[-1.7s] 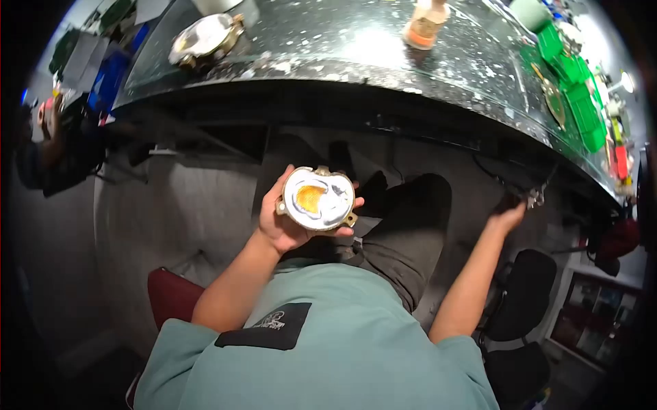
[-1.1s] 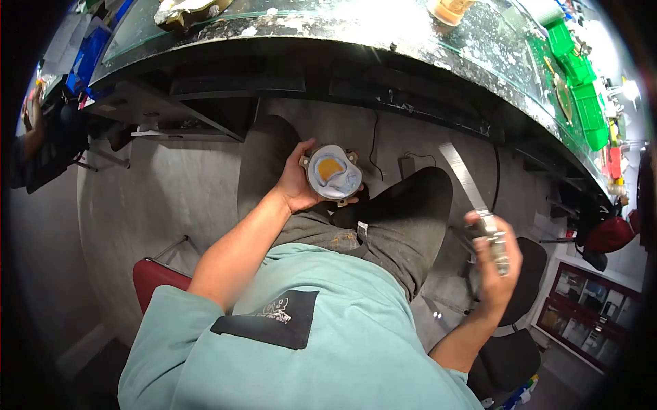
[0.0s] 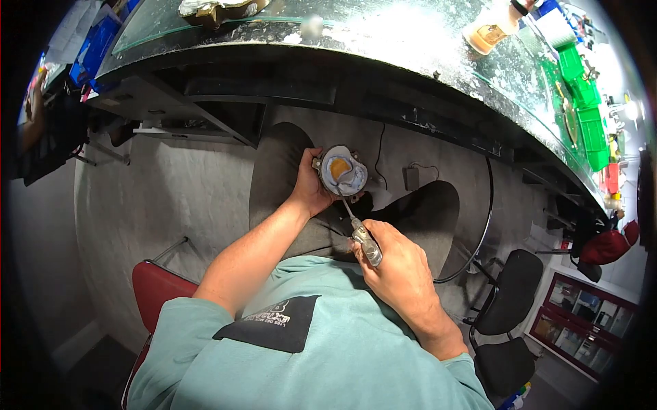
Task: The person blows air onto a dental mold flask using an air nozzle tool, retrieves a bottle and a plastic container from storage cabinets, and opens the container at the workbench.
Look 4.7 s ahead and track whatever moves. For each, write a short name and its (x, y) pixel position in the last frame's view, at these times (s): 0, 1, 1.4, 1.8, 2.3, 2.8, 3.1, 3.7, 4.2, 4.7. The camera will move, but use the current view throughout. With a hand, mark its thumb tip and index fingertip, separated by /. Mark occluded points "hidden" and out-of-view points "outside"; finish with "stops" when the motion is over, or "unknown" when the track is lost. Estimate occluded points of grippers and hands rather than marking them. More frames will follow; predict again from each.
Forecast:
metal air nozzle gun: (361, 235) (362, 223) (367, 219) (371, 216) (379, 215) (380, 215) (381, 213) (374, 213) (357, 228) (351, 224)
left hand: (318, 148)/(354, 152) (314, 146)/(353, 153) (313, 146)/(352, 150) (316, 146)/(355, 153) (318, 146)/(357, 153) (321, 146)/(363, 157) stops
right hand: (357, 246)/(366, 228) (355, 236)/(367, 223) (361, 228)/(371, 218) (364, 224)/(376, 216) (370, 221)/(382, 213) (373, 224)/(383, 215) (374, 222)/(384, 212) (365, 222)/(374, 210) (353, 243)/(363, 224) (345, 237)/(357, 218)

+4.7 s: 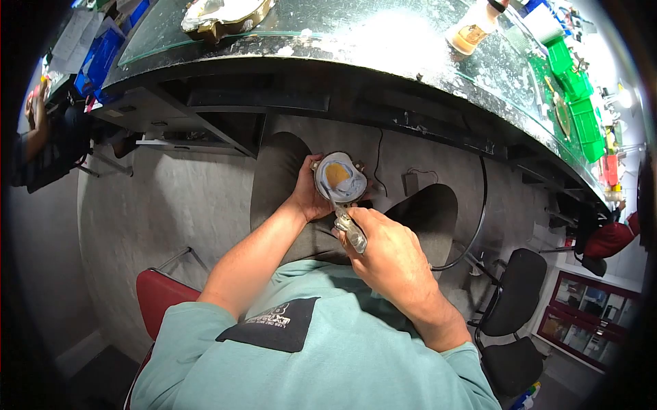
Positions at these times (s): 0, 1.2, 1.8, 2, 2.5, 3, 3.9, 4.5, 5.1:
metal air nozzle gun: (347, 223) (380, 208) (375, 199) (369, 200) (361, 205) (355, 223) (365, 222) (361, 222) (363, 216)
left hand: (319, 153)/(360, 163) (320, 152)/(360, 162) (321, 153)/(357, 163) (319, 153)/(356, 162) (320, 154)/(357, 162) (320, 153)/(360, 163) (319, 150)/(361, 162) (314, 150)/(353, 154) (312, 150)/(350, 153)
right hand: (342, 236)/(353, 218) (372, 219)/(383, 209) (366, 210)/(377, 200) (359, 208)/(370, 198) (351, 213)/(361, 203) (349, 236)/(361, 225) (358, 234)/(371, 225) (355, 233)/(368, 225) (358, 226)/(370, 219)

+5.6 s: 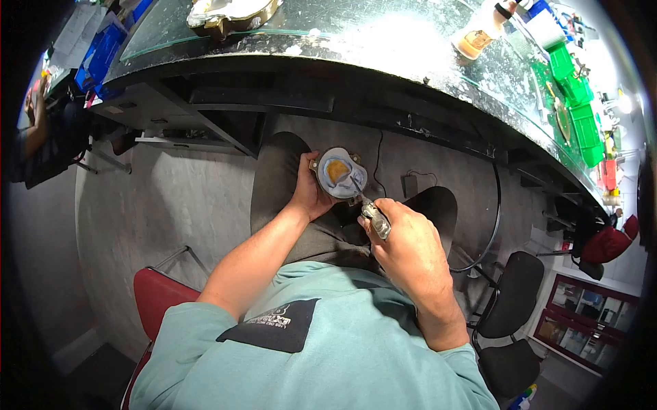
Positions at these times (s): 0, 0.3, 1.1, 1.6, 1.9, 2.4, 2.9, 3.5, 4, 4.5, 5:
metal air nozzle gun: (373, 213) (375, 209) (372, 209) (362, 209) (361, 212) (367, 212) (365, 214) (359, 215) (360, 220) stops
left hand: (313, 150)/(350, 155) (316, 150)/(354, 157) (320, 153)/(360, 162) (325, 156)/(352, 161) (329, 157)/(351, 158) (329, 159)/(348, 153) (324, 154)/(347, 150) stops
right hand: (368, 224)/(380, 213) (370, 220)/(382, 210) (363, 217)/(376, 206) (358, 218)/(370, 206) (355, 221)/(367, 209) (358, 219)/(371, 211) (358, 222)/(371, 215) (351, 226)/(363, 216) (353, 230)/(363, 218) (357, 233)/(370, 225) (360, 232)/(370, 220)

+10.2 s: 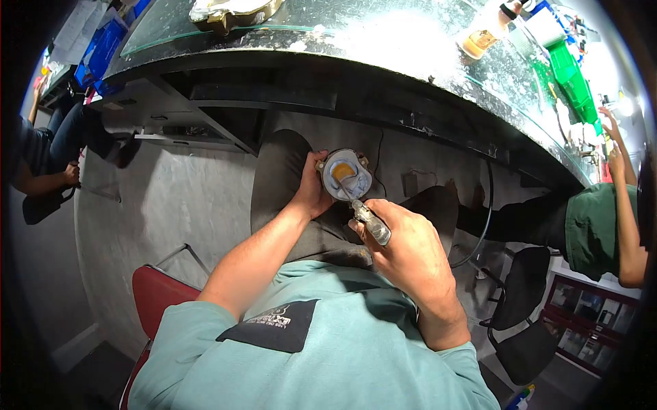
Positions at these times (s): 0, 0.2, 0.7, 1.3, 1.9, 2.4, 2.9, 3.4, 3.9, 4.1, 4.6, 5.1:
metal air nozzle gun: (365, 215) (365, 215) (368, 213) (376, 208) (391, 205) (386, 207) (379, 207) (373, 211) (376, 212) (373, 215) (375, 214) (378, 210)
right hand: (357, 227)/(370, 214) (358, 228)/(369, 215) (358, 225)/(370, 210) (368, 217)/(377, 204) (381, 215)/(392, 206) (377, 218)/(388, 209) (370, 219)/(381, 208) (365, 221)/(376, 211) (366, 223)/(376, 213) (365, 226)/(375, 220) (364, 226)/(375, 214) (370, 221)/(380, 210)

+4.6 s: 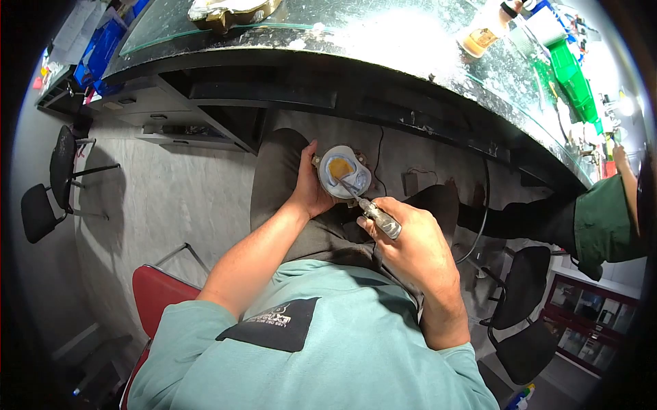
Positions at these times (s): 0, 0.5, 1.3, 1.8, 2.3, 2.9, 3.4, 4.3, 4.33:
metal air nozzle gun: (375, 213) (377, 209) (380, 207) (380, 204) (375, 209) (397, 208) (395, 210) (377, 214) (377, 212)
left hand: (313, 141)/(360, 154) (317, 143)/(359, 155) (317, 144)/(359, 155) (316, 143)/(358, 153) (320, 146)/(359, 155) (309, 148)/(344, 141) (308, 146)/(347, 142) stops
right hand: (364, 225)/(374, 213) (369, 220)/(380, 209) (371, 217)/(381, 206) (370, 215)/(380, 206) (367, 221)/(376, 209) (387, 218)/(395, 209) (386, 220)/(394, 213) (369, 225)/(377, 216) (369, 224)/(378, 215)

